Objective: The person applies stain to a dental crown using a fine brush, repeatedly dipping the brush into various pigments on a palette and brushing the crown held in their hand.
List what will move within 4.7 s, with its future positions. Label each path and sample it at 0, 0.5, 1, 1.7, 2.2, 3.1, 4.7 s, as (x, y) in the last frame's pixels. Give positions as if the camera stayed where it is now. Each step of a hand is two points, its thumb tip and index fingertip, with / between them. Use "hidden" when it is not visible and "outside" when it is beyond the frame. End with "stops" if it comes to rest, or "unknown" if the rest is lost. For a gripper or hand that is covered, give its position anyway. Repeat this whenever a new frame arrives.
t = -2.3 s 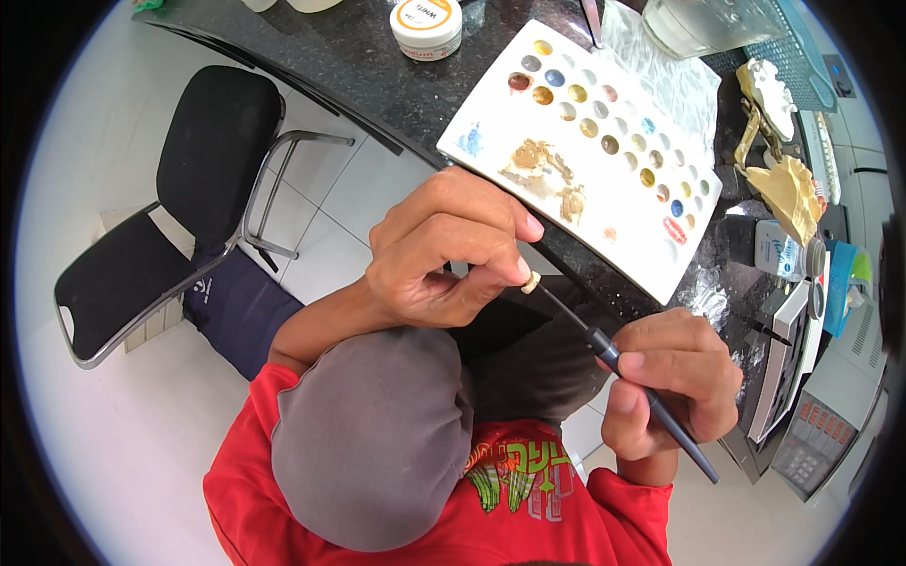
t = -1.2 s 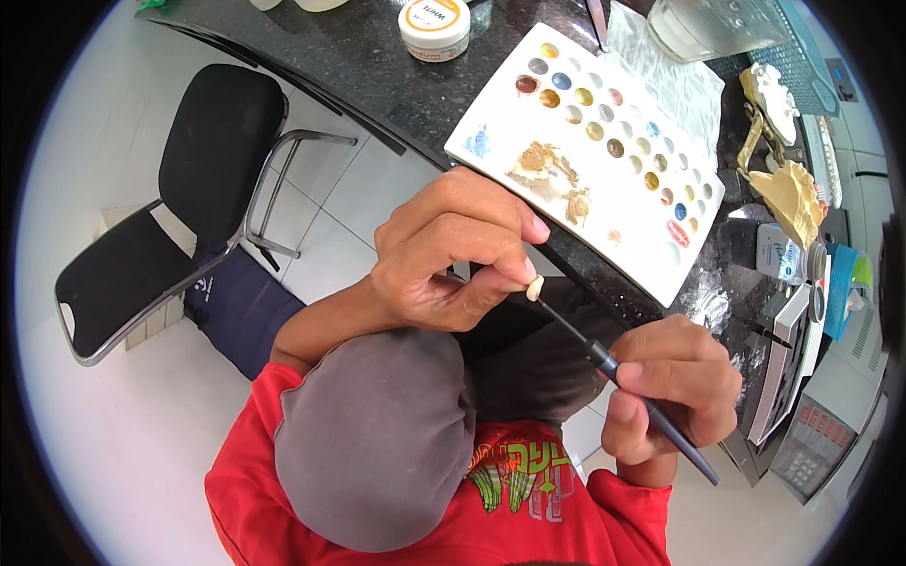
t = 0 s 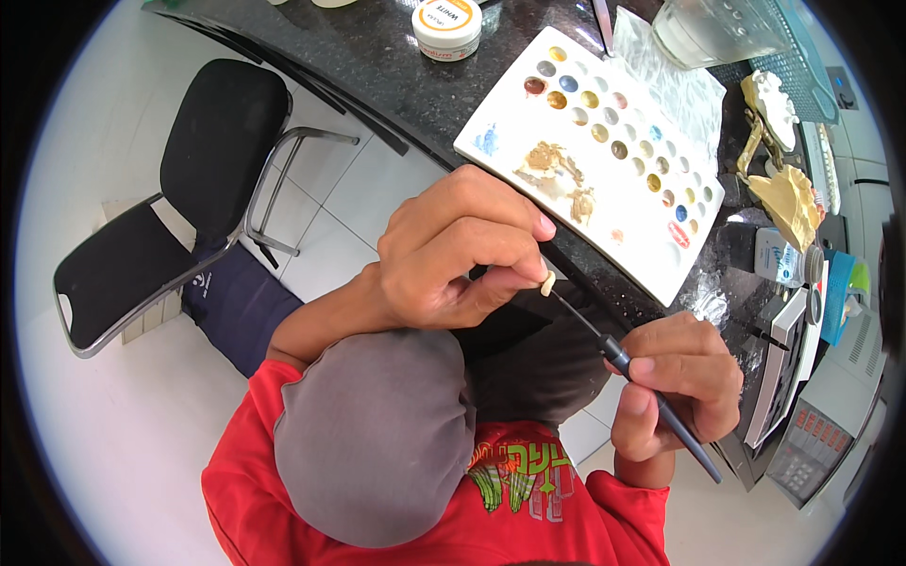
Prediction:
small ivory dental crown: (548, 283) (547, 285) (553, 285) (552, 286) (539, 285) (505, 283) (503, 280)
fine brush with dark handle: (646, 386) (646, 385) (647, 387) (654, 391) (659, 393) (623, 399) (662, 395)
left hand: (553, 271)/(529, 254) (551, 270)/(531, 258) (559, 282)/(529, 260) (559, 286)/(532, 263) (543, 282)/(519, 261) (505, 269)/(491, 264) (503, 268)/(495, 263)

